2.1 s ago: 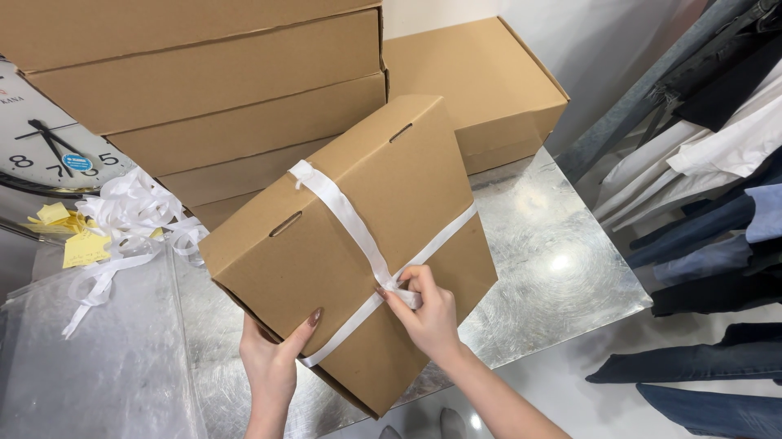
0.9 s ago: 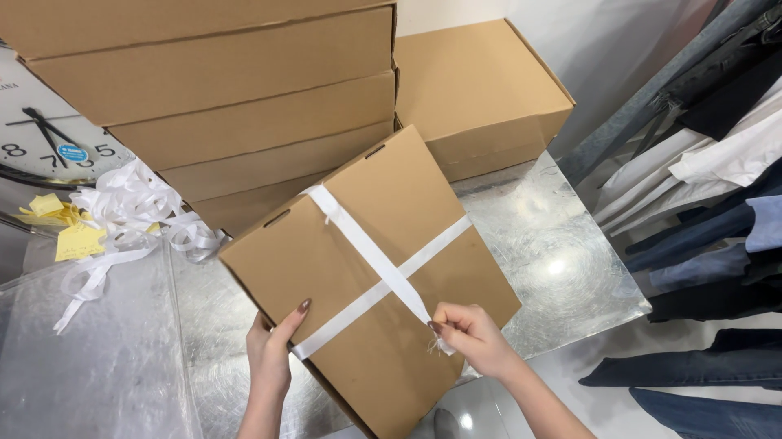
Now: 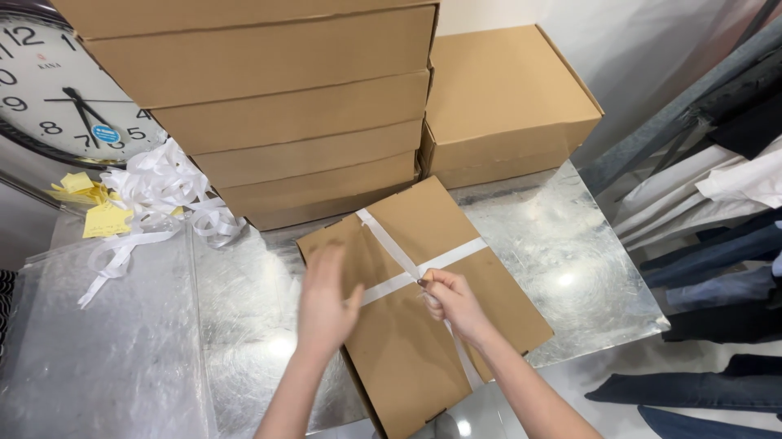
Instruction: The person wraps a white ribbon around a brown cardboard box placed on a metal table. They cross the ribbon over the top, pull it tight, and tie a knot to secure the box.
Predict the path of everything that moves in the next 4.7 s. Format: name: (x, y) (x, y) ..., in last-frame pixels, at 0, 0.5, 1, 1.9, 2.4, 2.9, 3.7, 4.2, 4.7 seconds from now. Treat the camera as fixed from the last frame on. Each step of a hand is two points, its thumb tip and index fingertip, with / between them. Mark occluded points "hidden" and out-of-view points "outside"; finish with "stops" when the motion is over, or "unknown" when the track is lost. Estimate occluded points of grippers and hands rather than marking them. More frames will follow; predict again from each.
long white ribbon: (417, 273) (418, 272) (405, 262) (412, 247) (418, 249) (420, 250) (421, 246) (423, 246) (426, 241)
left hand: (358, 285)/(344, 247) (398, 270)/(405, 268) (382, 261)/(392, 269) (397, 248)/(398, 261) (408, 247)/(408, 261) (416, 253)/(416, 266) (417, 250)/(420, 256) (415, 247)/(424, 255) (408, 231)/(416, 247)
right hand: (424, 286)/(425, 292) (428, 275)/(432, 283) (441, 260)/(452, 276) (428, 229)/(434, 245) (418, 231)/(426, 244) (418, 231)/(426, 240) (419, 231)/(420, 238) (417, 268)/(433, 275) (430, 253)/(427, 271)

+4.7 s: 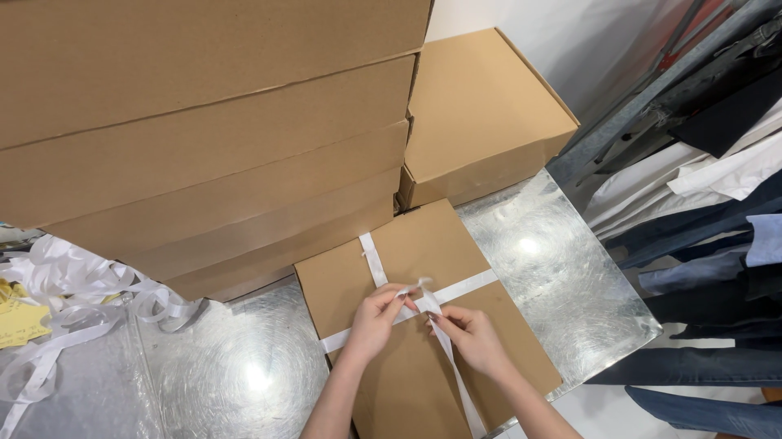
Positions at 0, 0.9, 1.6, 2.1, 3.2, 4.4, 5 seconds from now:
long white ribbon: (425, 302) (413, 311) (407, 313) (403, 307) (419, 322) (405, 311) (404, 312)
short white ribbon piece: (42, 362) (42, 362) (48, 360) (57, 351) (290, 353) (269, 307) (275, 299)
left hand: (404, 295)/(415, 313) (388, 364)/(403, 330) (36, 375)/outside (45, 371)/(49, 375) (405, 314)/(398, 336) (252, 306)/(234, 339) (344, 315)/(348, 311)
right hand: (432, 316)/(431, 336) (432, 316)/(426, 327) (421, 319)/(416, 329) (414, 317)/(412, 329) (423, 343)/(425, 358) (423, 320)/(420, 334) (424, 322)/(421, 345)

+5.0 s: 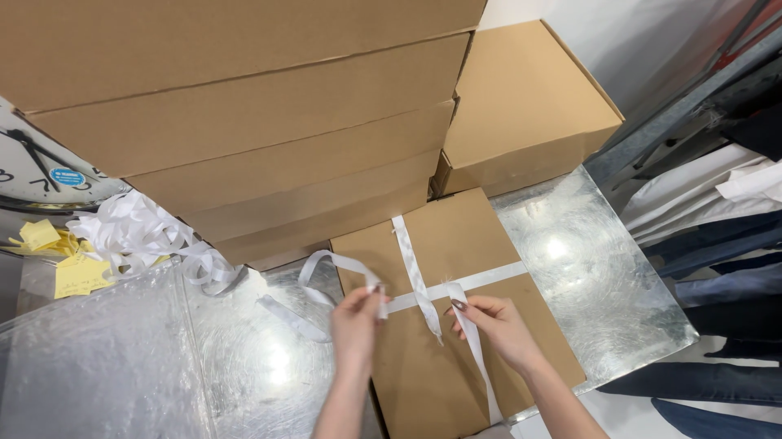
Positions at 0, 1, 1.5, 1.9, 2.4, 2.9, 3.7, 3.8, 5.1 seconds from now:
short white ribbon piece: (315, 271) (316, 276) (321, 275) (322, 275) (322, 274) (323, 273) (329, 274) stops
left hand: (380, 292)/(384, 288) (426, 298)/(426, 290) (433, 301)/(432, 293) (435, 304)/(438, 293) (431, 308)/(436, 299) (442, 306)/(447, 307) (440, 310)/(442, 316) (440, 308)/(442, 318) (434, 279)/(436, 290)
right hand: (460, 304)/(455, 326) (459, 314)/(451, 320) (450, 315)/(441, 324) (447, 314)/(441, 331) (448, 314)/(442, 329) (448, 312)/(447, 332) (448, 316)/(448, 324) (449, 317)/(450, 326) (445, 298)/(451, 316)

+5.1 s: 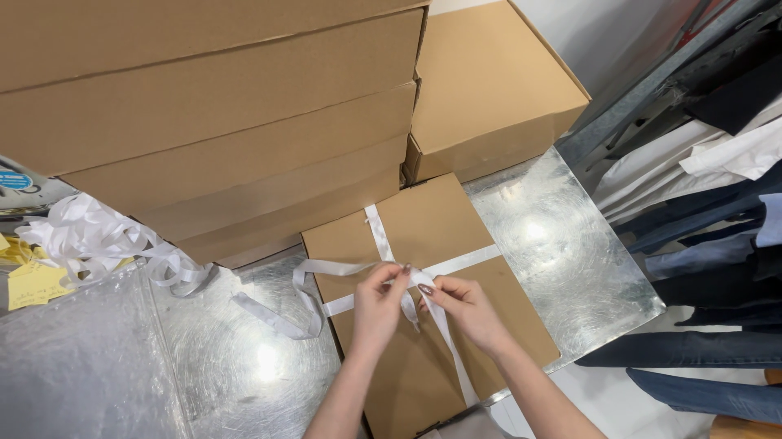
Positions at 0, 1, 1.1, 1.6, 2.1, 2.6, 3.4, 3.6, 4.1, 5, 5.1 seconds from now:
long white ribbon: (422, 280) (431, 275) (430, 275) (432, 274) (434, 274) (438, 276) (444, 284) (447, 286) (457, 303) (456, 333) (456, 334)
short white ribbon piece: (303, 270) (319, 272) (319, 271) (319, 274) (326, 269) (378, 215) (364, 207) (365, 219) (384, 240) (387, 245) (388, 245)
left hand: (408, 269)/(411, 280) (396, 285)/(403, 285) (394, 284)/(404, 284) (408, 305)/(419, 289) (408, 277)/(408, 287) (386, 230)/(400, 232) (374, 226)/(388, 225) (378, 240)/(390, 243) (384, 257)/(396, 267) (351, 218)/(360, 228) (350, 216)/(360, 227)
right hand: (420, 288)/(426, 306) (465, 294)/(458, 307) (468, 293)/(461, 306) (474, 292)/(464, 304) (481, 290)/(472, 300) (483, 291)/(475, 300) (479, 305)/(474, 312) (479, 311)/(475, 320) (489, 328)/(494, 344) (481, 337)/(478, 352) (481, 333)/(480, 350)

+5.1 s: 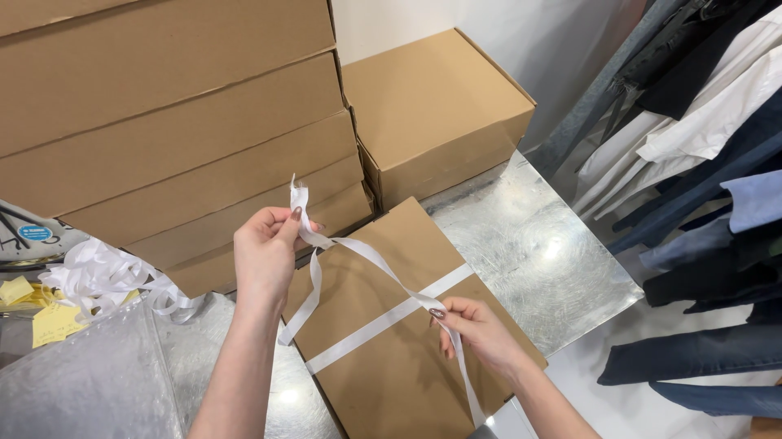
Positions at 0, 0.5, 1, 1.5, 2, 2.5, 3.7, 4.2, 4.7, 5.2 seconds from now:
short white ribbon piece: (345, 241) (351, 240) (374, 235) (382, 221) (385, 220) (393, 221) (466, 167) (454, 194) (463, 176) (392, 225)
left hand: (296, 213)/(305, 221) (283, 195)/(292, 202) (276, 166)/(286, 169) (259, 146)/(270, 150) (247, 120)/(260, 123) (243, 97)/(254, 100) (247, 115)/(258, 120) (241, 81)/(254, 89) (291, 107)/(299, 110) (377, 160)/(385, 164)
right hand: (435, 312)/(436, 328) (427, 291)/(431, 306) (422, 254)/(422, 262) (417, 235)/(412, 240) (412, 242)/(409, 245) (414, 238)/(412, 241) (475, 170)/(465, 172) (451, 186)/(446, 190) (451, 195)/(449, 197) (381, 235)/(384, 231)

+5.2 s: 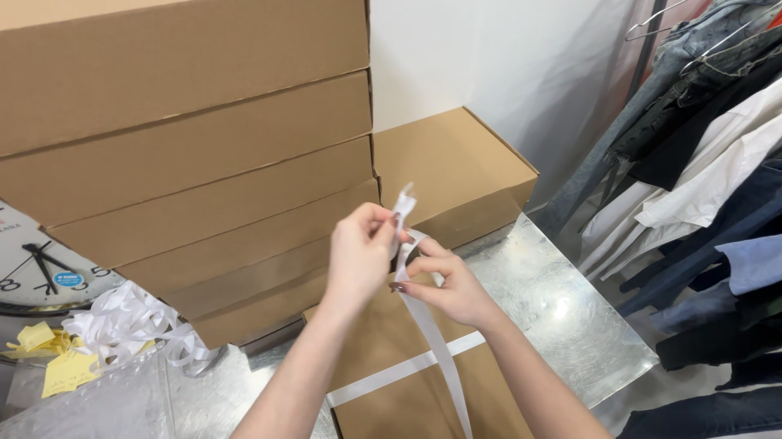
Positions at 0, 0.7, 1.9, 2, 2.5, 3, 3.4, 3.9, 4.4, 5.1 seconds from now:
long white ribbon: (425, 361) (415, 354) (414, 341) (413, 340) (413, 340) (413, 339) (413, 337) (414, 342) (404, 337) (425, 341)
short white ribbon piece: (407, 280) (395, 283) (397, 271) (397, 272) (398, 271) (398, 272) (399, 271) (405, 272) (407, 276) (430, 278)
left hand: (396, 222)/(403, 226) (314, 350)/(310, 344) (332, 392)/(332, 366) (331, 391)/(333, 366) (330, 380)/(333, 375) (333, 389)/(331, 372) (334, 385)/(332, 378) (336, 401)/(334, 397) (313, 364)/(313, 364) (391, 270)/(398, 278)
right hand: (397, 290)/(400, 285) (381, 267)/(378, 265) (384, 248)/(388, 256) (386, 247)/(384, 251) (386, 248)/(388, 253) (388, 248)/(389, 254) (388, 247)/(388, 253) (395, 245)/(392, 250) (398, 251)/(395, 255) (410, 267)/(410, 266)

